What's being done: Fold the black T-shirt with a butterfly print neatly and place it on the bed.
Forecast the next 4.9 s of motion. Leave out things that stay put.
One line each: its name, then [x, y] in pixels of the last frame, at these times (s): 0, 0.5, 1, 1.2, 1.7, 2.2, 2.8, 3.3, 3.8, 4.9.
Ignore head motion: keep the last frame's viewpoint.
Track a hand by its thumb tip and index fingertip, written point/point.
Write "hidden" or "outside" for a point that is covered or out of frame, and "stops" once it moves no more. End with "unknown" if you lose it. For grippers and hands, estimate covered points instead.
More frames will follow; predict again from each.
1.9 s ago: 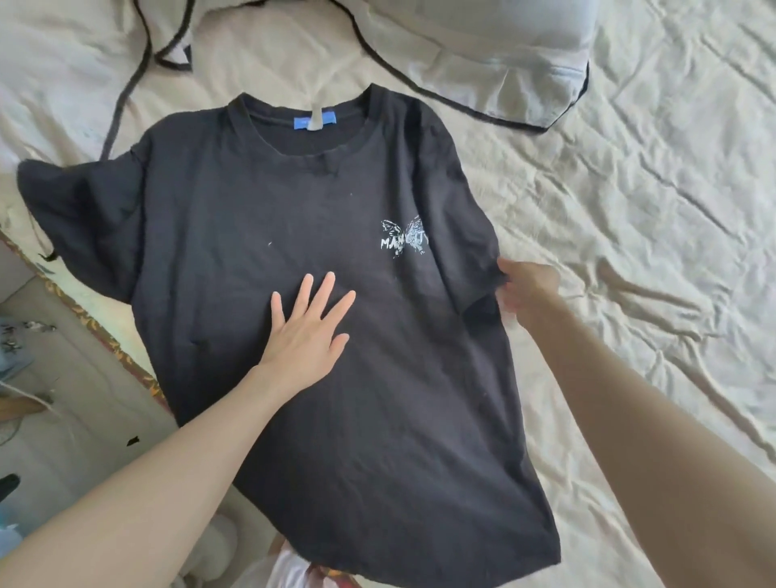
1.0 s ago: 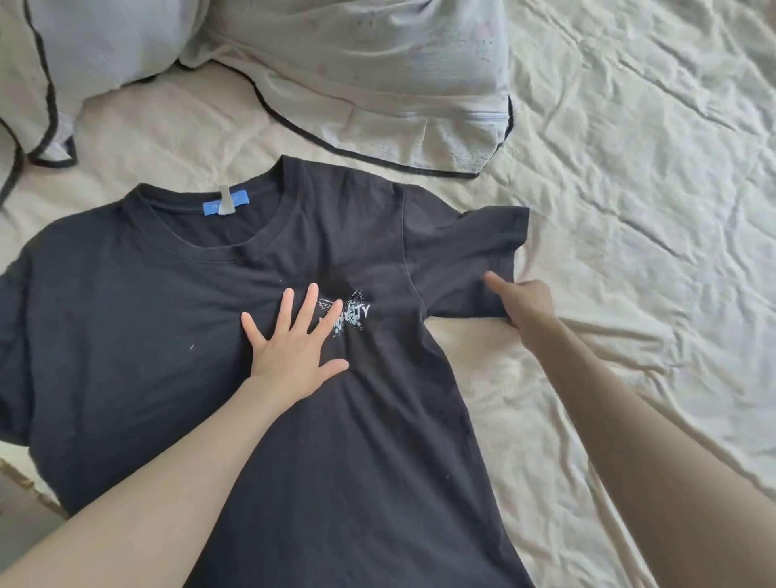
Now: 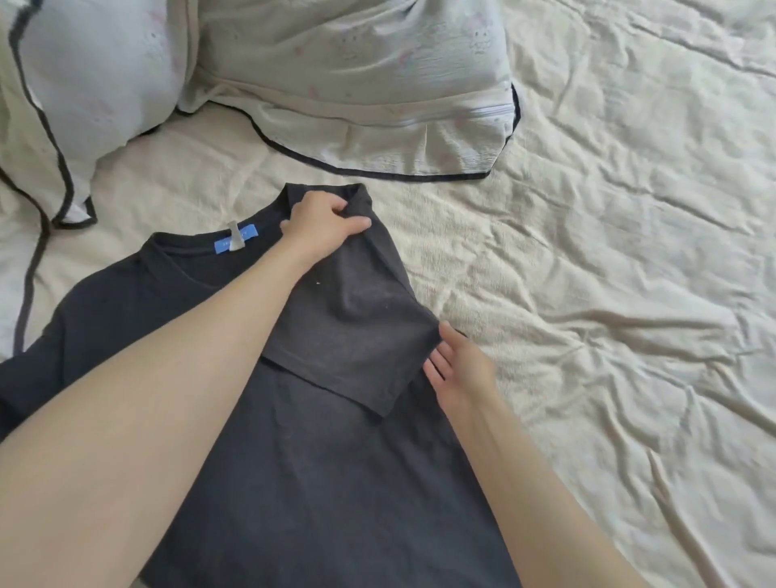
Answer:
black T-shirt with butterfly print: [291, 418] [302, 403] [296, 407] [290, 410] [300, 429] [303, 441] [284, 441] [195, 473] [258, 462] [277, 457]
left hand: [372, 217]/[356, 226] [391, 204]/[384, 195] [373, 207]/[367, 219] [337, 241]/[318, 250] [297, 370]/[298, 329] [210, 499]/[230, 474] [10, 383]/[9, 357] outside [89, 487]/[70, 447] [119, 489]/[121, 498]
right hand: [433, 328]/[430, 329] [442, 326]/[450, 331] [408, 345]/[409, 355] [391, 368]/[387, 364] [380, 411]/[391, 367] [289, 499]/[301, 441] [198, 464]/[191, 408] [196, 462]/[192, 408] [227, 393]/[247, 375] [118, 314]/[142, 311]

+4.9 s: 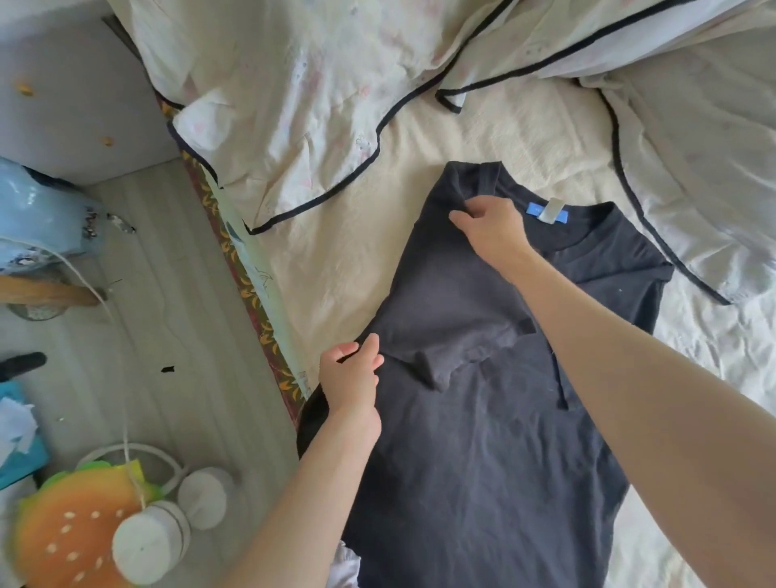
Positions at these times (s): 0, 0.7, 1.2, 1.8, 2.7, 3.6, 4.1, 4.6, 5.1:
black T-shirt with butterfly print: [485, 394] [480, 383] [486, 379] [490, 383] [470, 396] [473, 433] [487, 484] [538, 432] [523, 339]
left hand: [371, 335]/[358, 340] [353, 326]/[337, 330] [424, 349]/[420, 369] [401, 354]/[418, 324] [329, 409]/[316, 397] [253, 554]/[243, 574] [235, 587]/[236, 582] [294, 423]/[286, 401] [362, 236]/[346, 223]
right hand: [451, 207]/[456, 214] [426, 182]/[431, 185] [505, 280]/[509, 281] [453, 351]/[460, 320] [522, 542]/[530, 512] outside outside [729, 568]/[734, 581] [750, 406]/[756, 406]

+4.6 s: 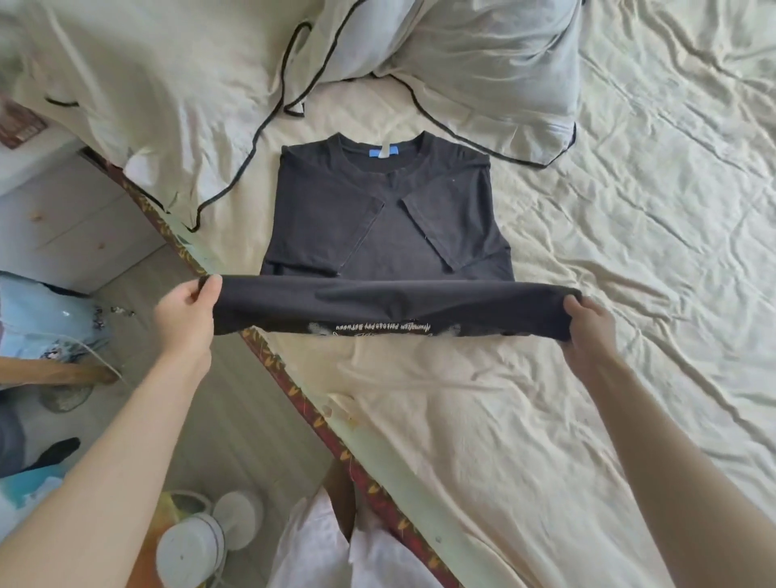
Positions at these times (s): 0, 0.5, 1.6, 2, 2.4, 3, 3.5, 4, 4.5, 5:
black T-shirt with butterfly print: [388, 255] [383, 216] [384, 212] [384, 217] [381, 204] [379, 206] [381, 213] [380, 210] [382, 210] [435, 169]
left hand: [211, 275]/[211, 277] [241, 182]/[235, 185] [276, 143]/[271, 135] [319, 147]/[319, 142] [330, 152]/[323, 129] [290, 230]/[284, 212] [246, 272]/[242, 282] [255, 272]/[261, 276] [257, 270]/[262, 280] [420, 172]/[411, 176]
right hand: [562, 300]/[557, 299] [538, 199]/[543, 198] [493, 170]/[492, 166] [456, 155]/[455, 156] [442, 157]/[444, 150] [514, 263]/[518, 255] [518, 282]/[516, 280] [522, 286]/[523, 288] [398, 295]/[398, 268] [481, 235]/[460, 241]

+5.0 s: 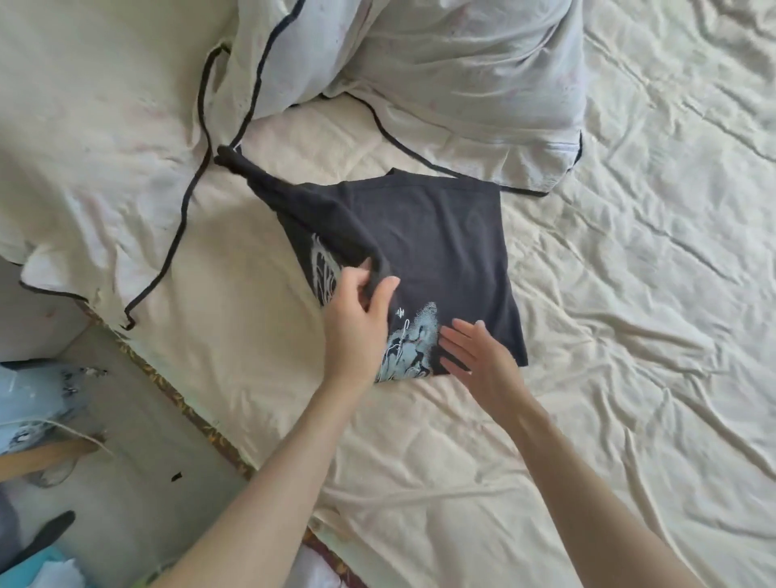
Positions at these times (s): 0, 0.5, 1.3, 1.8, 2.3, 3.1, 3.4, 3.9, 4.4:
black T-shirt with butterfly print: [406, 267] [440, 277] [433, 303] [425, 363] [422, 316] [422, 307] [422, 309] [420, 309] [421, 321]
left hand: [387, 275]/[375, 277] [386, 370]/[387, 346] [363, 381]/[352, 397] [346, 420]/[340, 424] [341, 287]/[337, 287] [363, 267]/[344, 251] [413, 333]/[407, 278] [363, 300]/[339, 268] [358, 316]/[350, 282]
right hand: [474, 319]/[449, 323] [504, 343]/[505, 352] [507, 383]/[505, 380] [507, 436]/[500, 448] [501, 304]/[505, 299] [458, 292]/[466, 265] [439, 313]/[452, 277] [476, 323]/[493, 294] [493, 332]/[492, 312]

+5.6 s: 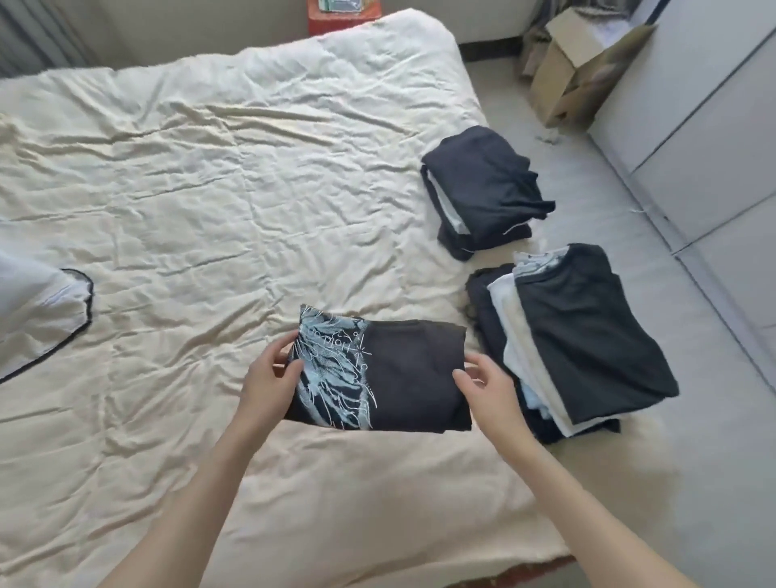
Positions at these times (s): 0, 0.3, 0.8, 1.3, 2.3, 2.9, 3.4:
black T-shirt with butterfly print: [381, 373] [500, 350] [714, 398] outside outside [652, 106] [512, 138]
left hand: [301, 357]/[304, 330] [422, 323]/[429, 296] [625, 354]/[633, 322] outside [772, 128]/[747, 116] [663, 154]/[639, 154] [528, 184]/[507, 194]
right hand: [455, 369]/[452, 354] [584, 364]/[583, 346] outside outside outside [637, 52]/[622, 58] [496, 91]/[486, 92]

